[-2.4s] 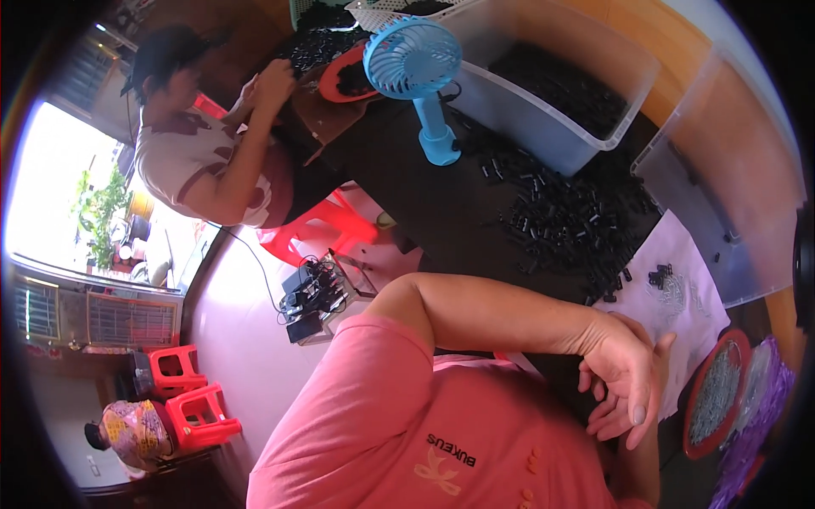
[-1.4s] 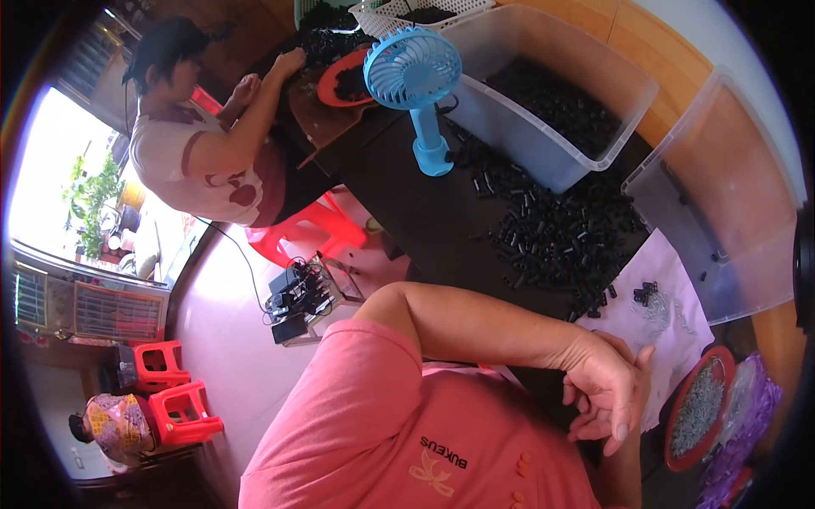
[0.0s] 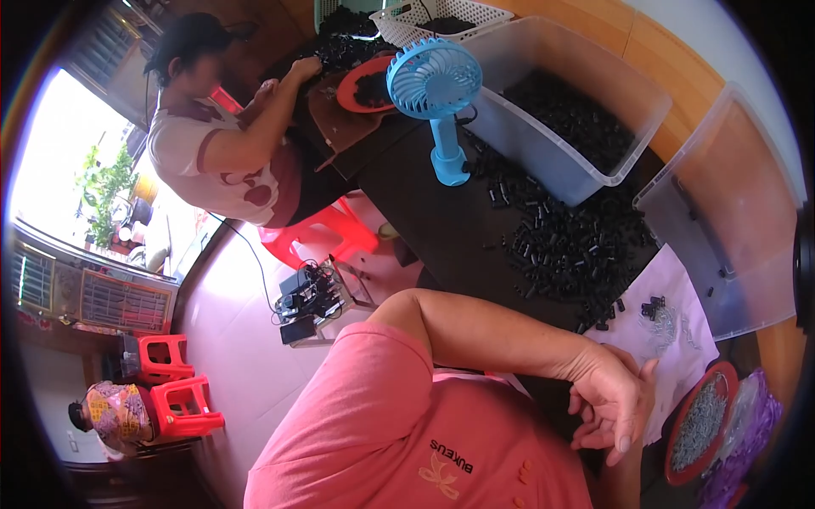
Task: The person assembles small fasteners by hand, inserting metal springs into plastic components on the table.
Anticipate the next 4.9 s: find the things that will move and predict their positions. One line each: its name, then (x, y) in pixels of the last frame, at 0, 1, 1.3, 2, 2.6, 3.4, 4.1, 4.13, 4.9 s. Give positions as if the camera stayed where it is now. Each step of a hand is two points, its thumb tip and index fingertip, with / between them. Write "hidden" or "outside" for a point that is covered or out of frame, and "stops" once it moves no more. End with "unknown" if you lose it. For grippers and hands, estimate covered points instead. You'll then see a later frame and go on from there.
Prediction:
pink cloth: (662, 333) (662, 333) (662, 333) (662, 333) (662, 333) (662, 333) (671, 377) (669, 377) (653, 363)
left hand: (629, 444)/(610, 462) (660, 390)/(653, 431) (671, 364)/(669, 408) (681, 325)/(680, 370) (659, 366)/(680, 345) (628, 412)/(630, 399) (645, 375)/(645, 369) (647, 371)/(647, 364) (653, 326)/(655, 324)
right hand: (599, 446)/(599, 466) (638, 414)/(659, 440) (653, 384)/(628, 369) (657, 357)/(609, 368) (639, 358)/(606, 359) (543, 426)/(543, 397) (538, 415)/(539, 392) (537, 415)/(539, 392) (556, 413)/(559, 402)

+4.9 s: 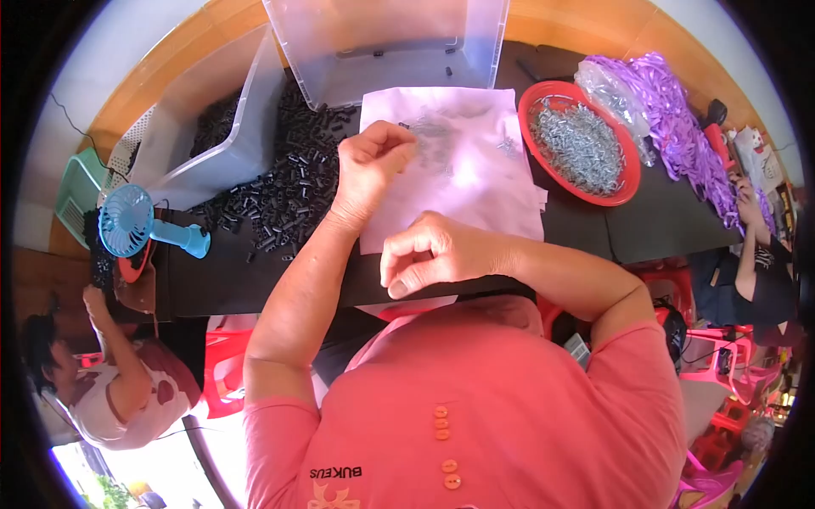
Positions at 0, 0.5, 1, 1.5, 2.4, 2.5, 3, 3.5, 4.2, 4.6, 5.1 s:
pink cloth: (453, 168) (453, 168) (442, 155) stops
left hand: (410, 147)/(412, 144) (482, 210)/(490, 170) (480, 215)/(485, 175) stops
right hand: (397, 294)/(394, 283) (514, 87)/(525, 81) (506, 92)/(515, 90) (498, 96)/(508, 88) (543, 154)/(535, 142) (542, 155)/(536, 143) (548, 153)/(537, 141) (551, 154)/(539, 140) (527, 133)/(524, 125) (494, 125)/(493, 119) (524, 155)/(530, 132)

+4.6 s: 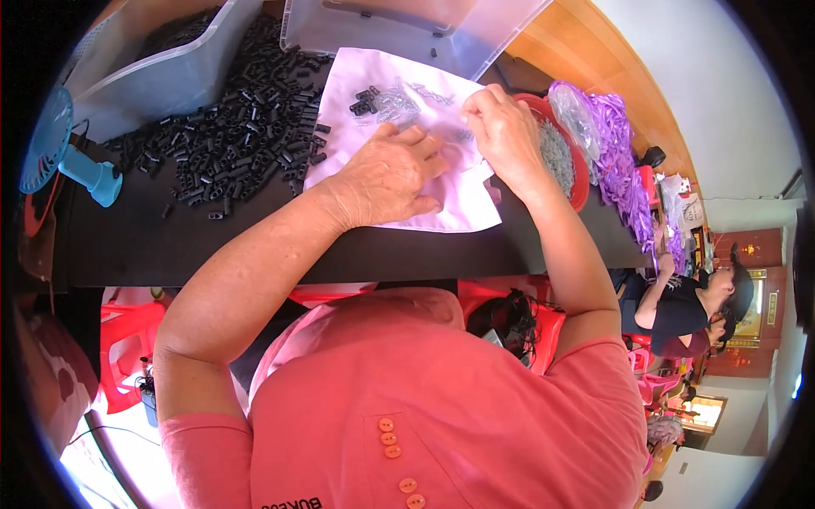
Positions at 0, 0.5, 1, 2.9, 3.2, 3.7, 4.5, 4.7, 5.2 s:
left hand: (428, 206)/(445, 164) (430, 204)/(445, 163) (428, 206)/(450, 162) (423, 197)/(433, 170) (425, 195)/(435, 168) (423, 180)/(434, 159) (415, 174)/(426, 155) stops
right hand: (471, 117)/(471, 112) (487, 153)/(496, 134) (494, 133)/(484, 133) (486, 153)/(483, 147) (497, 149)/(497, 146) (476, 132)/(482, 119) (486, 124)/(488, 119) (487, 122)/(482, 123) (472, 118)/(468, 89)

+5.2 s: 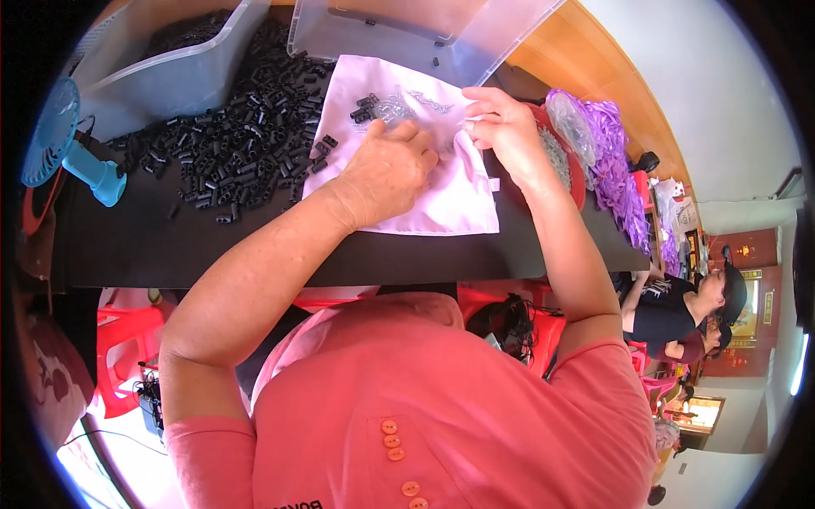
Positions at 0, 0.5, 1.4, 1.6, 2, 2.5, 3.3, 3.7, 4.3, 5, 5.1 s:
pinch of small metal springs: hidden hidden hidden hidden hidden (522, 141) (419, 147) stops
left hand: (418, 179)/(425, 164) (421, 181)/(426, 165) (421, 179)/(433, 154) (421, 179)/(429, 158) (420, 179)/(428, 160) (412, 161)/(424, 148) (386, 125)/(406, 98) (381, 121)/(390, 99) (365, 83)/(369, 75) (345, 114)/(346, 109) (345, 114)/(346, 109)
right hand: (474, 126)/(470, 99) (486, 148)/(494, 123) (475, 125)/(476, 114) (472, 130)/(479, 107) (504, 140)/(519, 122) (509, 159)/(515, 146) (438, 151)/(438, 141) (426, 125)/(422, 120) (433, 118)/(431, 114) (406, 147)/(402, 136) (401, 156)/(401, 146)

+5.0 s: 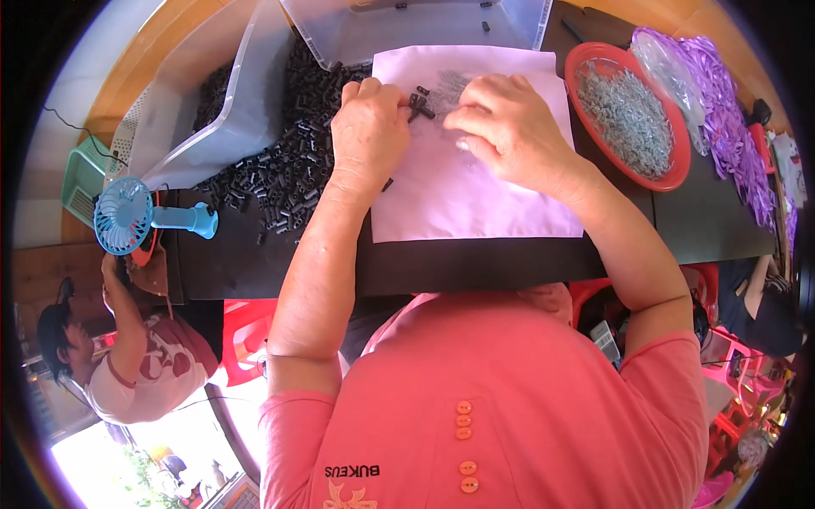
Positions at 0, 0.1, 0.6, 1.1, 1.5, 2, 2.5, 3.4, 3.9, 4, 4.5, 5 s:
small black plastic fastener: hidden hidden hidden (406, 102) (458, 110) (465, 117) (464, 115) (470, 114) (461, 109) (455, 97) (362, 54) (379, 57)
small metal spring: hidden hidden hidden (460, 123) (465, 107) (468, 105) (469, 112) (474, 106) hidden hidden hidden hidden
left hand: (402, 112)/(402, 106) (402, 112)/(401, 106) (396, 114)/(403, 107) (402, 109)/(406, 99) (449, 120)/(455, 107) (462, 128)/(462, 114) (461, 122)/(461, 110) (466, 125)/(468, 114) (456, 110)/(461, 107) (440, 97)/(448, 95) (356, 55)/(369, 51) (370, 59)/(378, 57)
right hand: (468, 135)/(461, 126) (467, 146)/(462, 137) (466, 156)/(465, 154) (468, 126)/(472, 122) (472, 109)/(470, 100) (477, 108)/(475, 96) (474, 115)/(472, 101) (480, 108)/(477, 94) (471, 114)/(471, 102) (474, 108)/(474, 95) (473, 111)/(467, 105) (444, 77)/(440, 78)

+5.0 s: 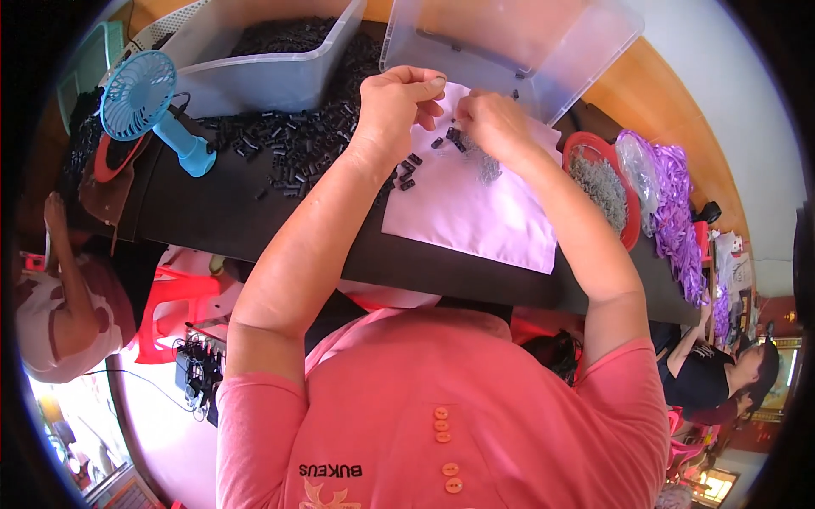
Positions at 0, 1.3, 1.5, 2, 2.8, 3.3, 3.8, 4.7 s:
small black plastic fastener: (444, 81) (481, 125) (480, 124) (482, 124) (481, 126) (486, 130) (489, 130) (477, 122)
left hand: (439, 80)/(442, 81) (471, 127)/(472, 127) (473, 128)/(476, 128) (478, 131)/(478, 130) (476, 135)/(477, 133) (480, 135)/(480, 135) (483, 135)/(484, 135) (470, 126)/(472, 128)
right hand: (469, 120)/(465, 120) (490, 132)/(489, 124) (499, 129)/(493, 120) (494, 131)/(487, 119) (493, 127)/(487, 120) (499, 135)/(494, 122) (505, 130)/(495, 118) (479, 140)/(483, 121)

